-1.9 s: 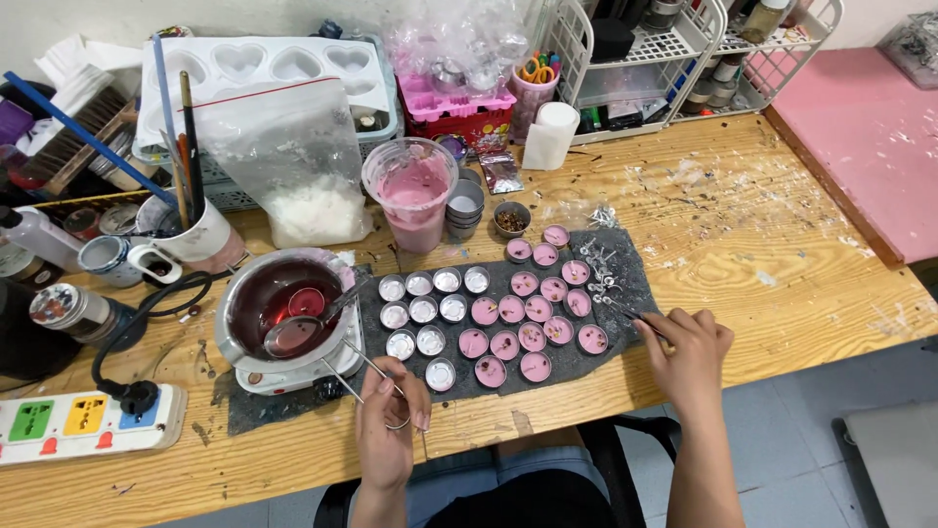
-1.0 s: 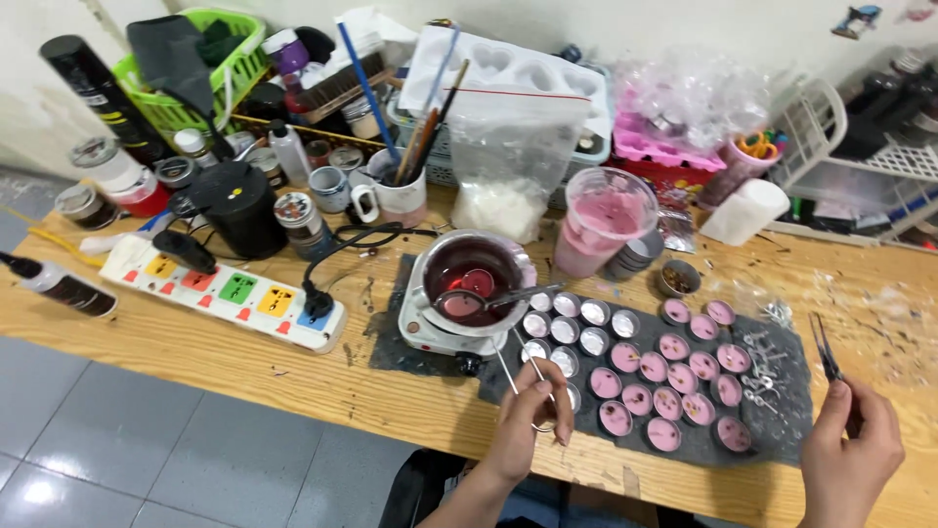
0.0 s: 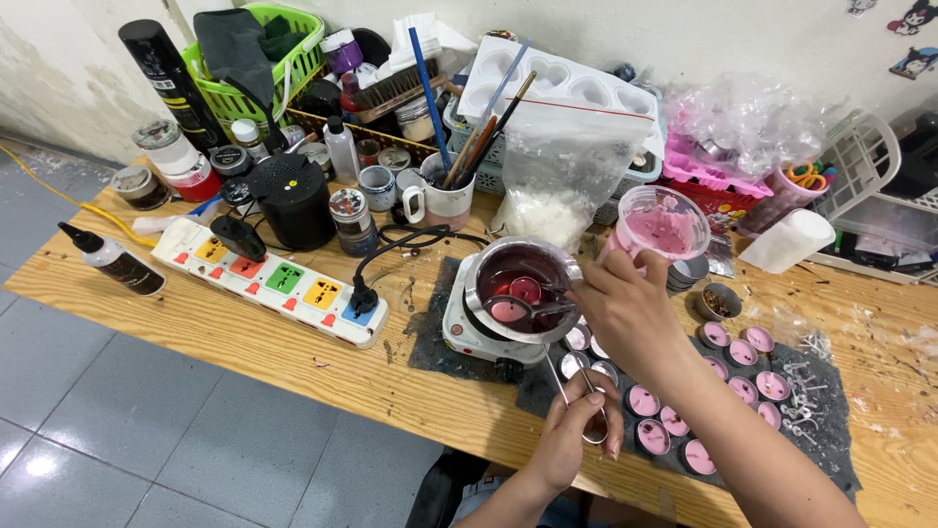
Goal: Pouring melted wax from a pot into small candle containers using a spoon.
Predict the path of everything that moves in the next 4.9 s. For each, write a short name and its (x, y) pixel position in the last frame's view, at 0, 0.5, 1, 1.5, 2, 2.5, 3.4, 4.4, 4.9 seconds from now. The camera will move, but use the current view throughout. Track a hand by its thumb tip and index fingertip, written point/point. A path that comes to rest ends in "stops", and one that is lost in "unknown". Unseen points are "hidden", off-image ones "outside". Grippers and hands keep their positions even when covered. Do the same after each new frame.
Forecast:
metal tweezers: (554, 295) (555, 297) (554, 296) (534, 297) (556, 280) (580, 320) (615, 343) (659, 340) (771, 372)
small aluminium tealight cup: (525, 290) (525, 290) (525, 290) (528, 287) (529, 288) (537, 309) (562, 315) (595, 311) (706, 344)
right hand: (575, 304)/(576, 293) (570, 303)/(579, 301) (569, 301)/(575, 298) (554, 300)/(559, 293) (566, 288)/(581, 286) (611, 350)/(614, 335) (632, 362)/(642, 356) (684, 365)/(696, 361) (791, 388)/(801, 385)

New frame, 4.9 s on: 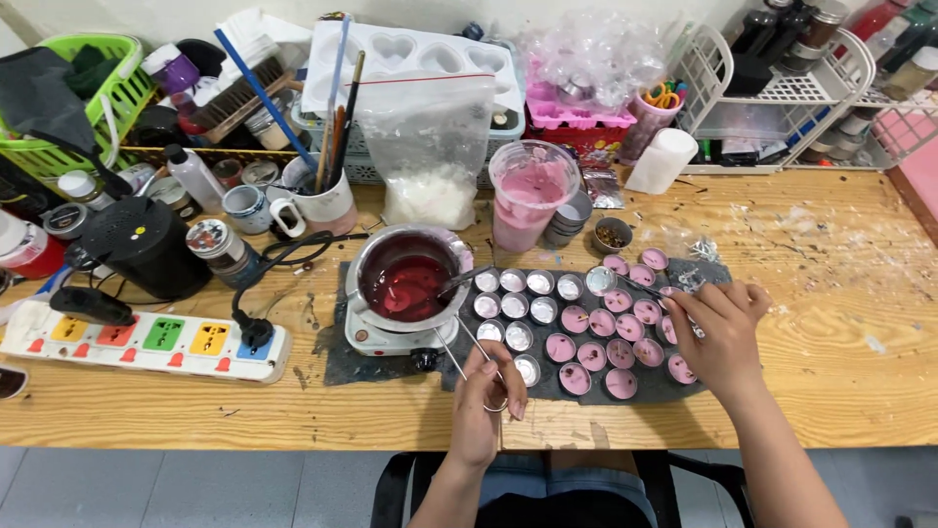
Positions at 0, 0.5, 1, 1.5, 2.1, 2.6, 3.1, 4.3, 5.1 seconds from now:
metal spoon: (453, 285) (453, 285) (453, 285) (453, 285) (453, 285) (453, 285) (431, 293) (434, 264) (430, 274)
metal tweezers: (649, 292) (629, 284) (598, 292) (657, 289) (741, 326) (723, 336) stops
right hand: (670, 301)/(676, 297) (646, 291)/(650, 287) (606, 303)/(612, 294) (662, 301)/(662, 285) (739, 332)/(747, 337) (640, 295)/(643, 270) (437, 289)/(423, 276) (460, 287)/(445, 269) (462, 304)/(445, 291)

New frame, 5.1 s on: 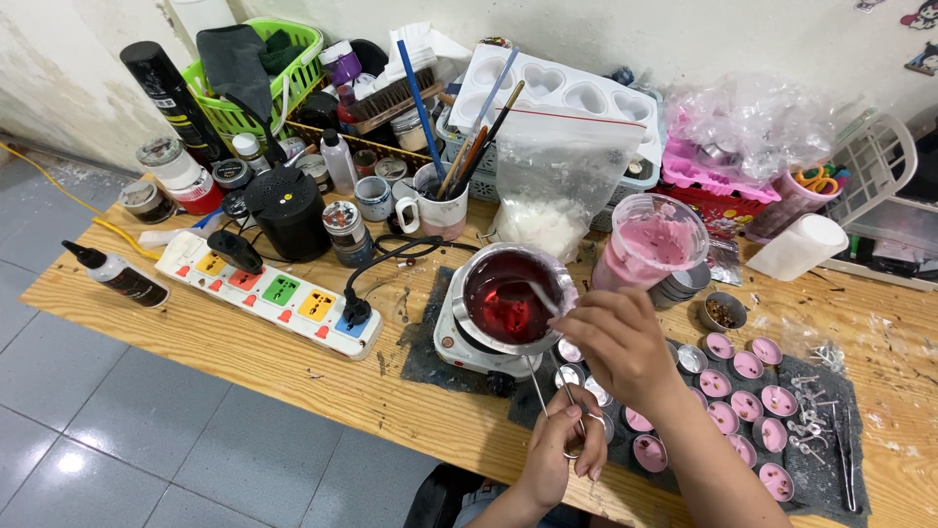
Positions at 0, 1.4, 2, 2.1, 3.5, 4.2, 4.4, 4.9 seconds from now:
metal spoon: (542, 298) (544, 312) (552, 314) (552, 314) (555, 322) stops
right hand: (568, 336)/(557, 318) (604, 292)/(585, 295) (612, 298)/(593, 301) (610, 302)/(593, 303) (600, 336)/(594, 333) stops

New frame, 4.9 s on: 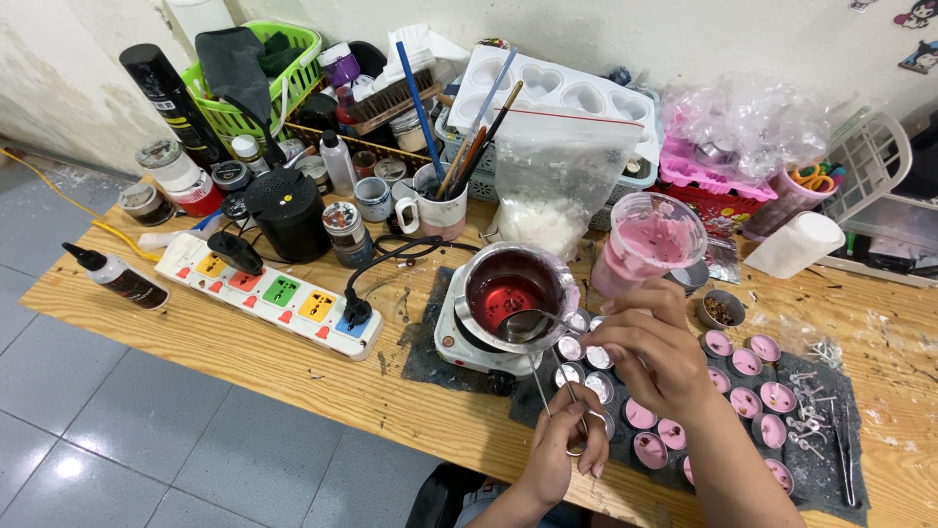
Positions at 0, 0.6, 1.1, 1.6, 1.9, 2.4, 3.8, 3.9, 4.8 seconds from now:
metal spoon: (557, 324) (551, 310) (626, 289) (783, 306) (780, 308) (705, 301) (553, 318) (553, 319) (562, 319)
left hand: (576, 403)/(598, 412) (573, 406)/(596, 413) (569, 403)/(594, 411) (570, 402)/(600, 390) (567, 400)/(597, 393) (577, 400)/(605, 405) stops
right hand: (600, 340)/(591, 336) (619, 288)/(598, 292) (732, 280)/(698, 284) (800, 341)/(794, 328) (792, 342)/(785, 329) (797, 350)/(770, 345) (620, 308)/(598, 308) (619, 312)/(598, 313) (631, 337)/(614, 333)

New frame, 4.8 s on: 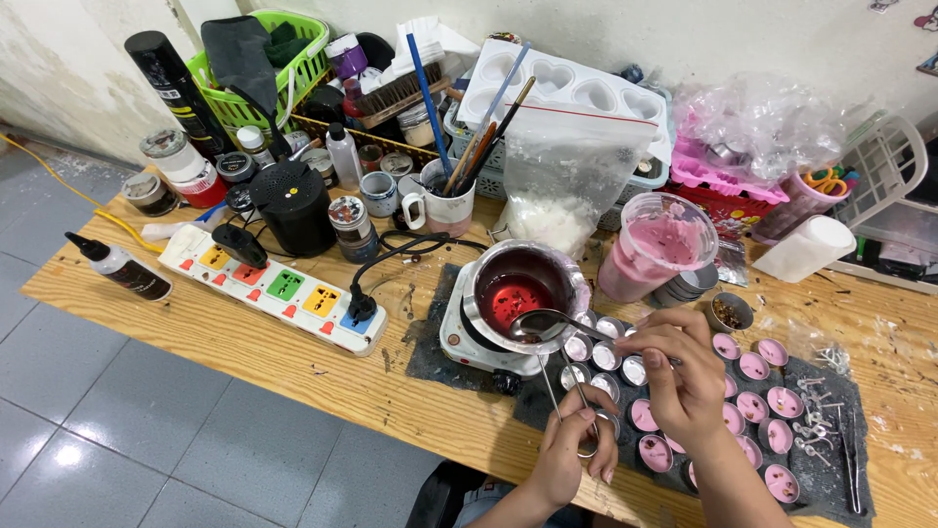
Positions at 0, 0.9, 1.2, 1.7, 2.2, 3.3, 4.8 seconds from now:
metal spoon: (572, 324) (574, 323) (575, 324) (577, 326) (578, 326) (579, 322) (620, 349)
right hand: (643, 344)/(625, 339) (655, 349)/(637, 347) (653, 358)/(636, 355) (648, 366)/(637, 360) (648, 367)/(637, 361) (656, 314)/(632, 315) (717, 414)/(698, 403)

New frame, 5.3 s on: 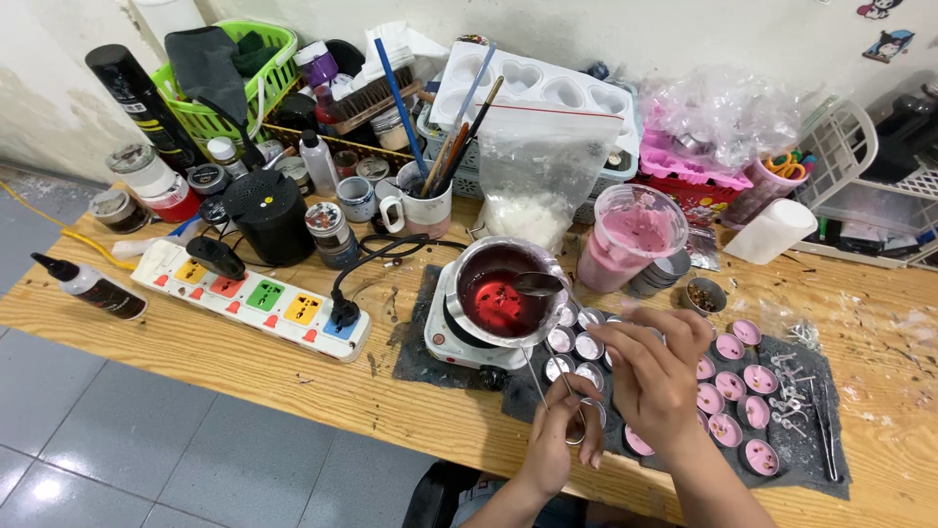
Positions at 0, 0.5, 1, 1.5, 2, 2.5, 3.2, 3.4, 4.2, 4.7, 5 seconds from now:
metal spoon: (560, 293) (535, 296) (531, 309) (539, 312) (536, 316) (530, 320) (535, 311) (532, 312) (804, 283) (759, 275) (571, 284)
left hand: (570, 395)/(597, 399) (570, 399)/(595, 400) (570, 401)/(594, 403) (568, 400)/(594, 401) (567, 395)/(592, 398) (566, 394)/(596, 398) (536, 392)/(570, 393) (520, 391)/(558, 403) (545, 397)/(561, 416) (557, 401)/(576, 409) (553, 408)/(571, 413)
right hand: (606, 342)/(596, 326) (570, 300)/(564, 294) (591, 281)/(570, 287) (608, 309)/(590, 310) (598, 339)/(586, 336) (581, 366)/(578, 358) (608, 316)/(586, 314) (607, 305)/(584, 306) (900, 326)/(860, 317) (806, 324)/(786, 316) (639, 310)/(624, 307)

